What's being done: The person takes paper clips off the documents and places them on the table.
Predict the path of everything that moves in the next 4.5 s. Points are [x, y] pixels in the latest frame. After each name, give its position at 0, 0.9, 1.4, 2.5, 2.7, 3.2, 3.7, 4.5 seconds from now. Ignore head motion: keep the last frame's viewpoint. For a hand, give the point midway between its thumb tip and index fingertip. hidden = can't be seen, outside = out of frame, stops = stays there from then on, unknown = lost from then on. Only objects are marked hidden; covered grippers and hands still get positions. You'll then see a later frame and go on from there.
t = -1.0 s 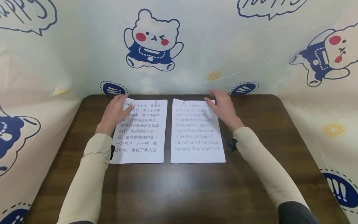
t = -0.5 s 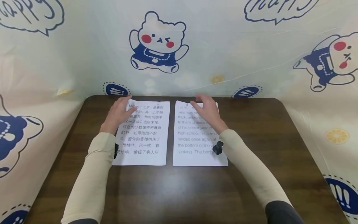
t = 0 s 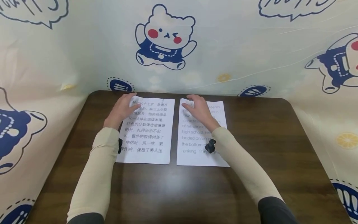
white document with Chinese text: [148, 130] [148, 129] [146, 132] [141, 136] [141, 136] [141, 137] [141, 138] [142, 140]
left hand: [131, 99] [129, 98] [124, 98] [118, 95] [118, 95] [116, 96] [118, 97] [119, 98]
right hand: [180, 100] [165, 99] [163, 102] [164, 100] [163, 99] [155, 99] [153, 103] [152, 102]

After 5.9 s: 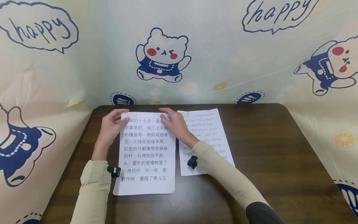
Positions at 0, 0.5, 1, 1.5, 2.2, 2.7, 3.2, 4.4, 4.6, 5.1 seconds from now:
green paper clip: [162, 114] [162, 115] [163, 115] [163, 115] [171, 113] [192, 109] [211, 111] [229, 121] stops
right hand: [154, 112] [155, 114] [156, 114] [157, 114] [167, 109] [185, 106] [207, 109] [225, 120] [226, 121] [224, 113]

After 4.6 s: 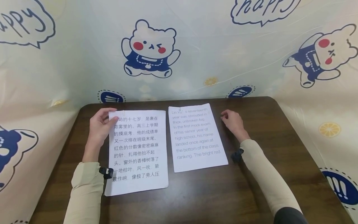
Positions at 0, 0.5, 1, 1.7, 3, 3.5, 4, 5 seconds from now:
right hand: [218, 116] [216, 108] [194, 104] [154, 102] [116, 113] stops

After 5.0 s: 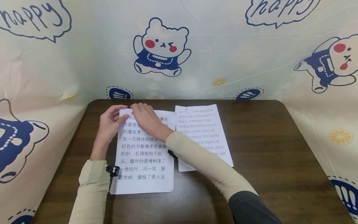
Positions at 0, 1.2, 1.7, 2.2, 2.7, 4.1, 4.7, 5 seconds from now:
yellow paper clip: [132, 110] [140, 102] [149, 102] [169, 100] [186, 100] [225, 107] [232, 117] [232, 118]
right hand: [126, 110] [134, 100] [143, 101] [163, 98] [180, 98] [221, 105] [228, 115] [228, 116]

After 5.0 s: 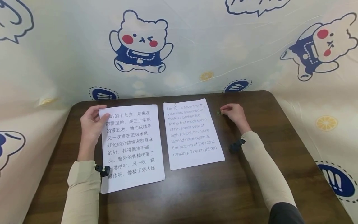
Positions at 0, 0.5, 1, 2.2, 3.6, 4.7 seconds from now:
left hand: [102, 109] [104, 108] [106, 104] [107, 106] [122, 101] [157, 105]
right hand: [217, 110] [218, 109] [220, 108] [219, 110] [220, 109] [206, 100]

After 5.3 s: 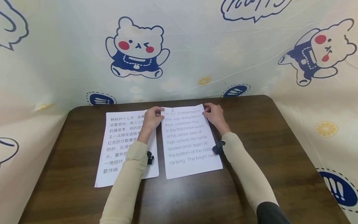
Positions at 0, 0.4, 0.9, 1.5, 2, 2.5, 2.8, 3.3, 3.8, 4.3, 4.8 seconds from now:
right hand: [199, 107] [200, 108] [201, 109] [186, 101] [182, 100] [192, 104] [192, 105] [191, 103] [192, 103] stops

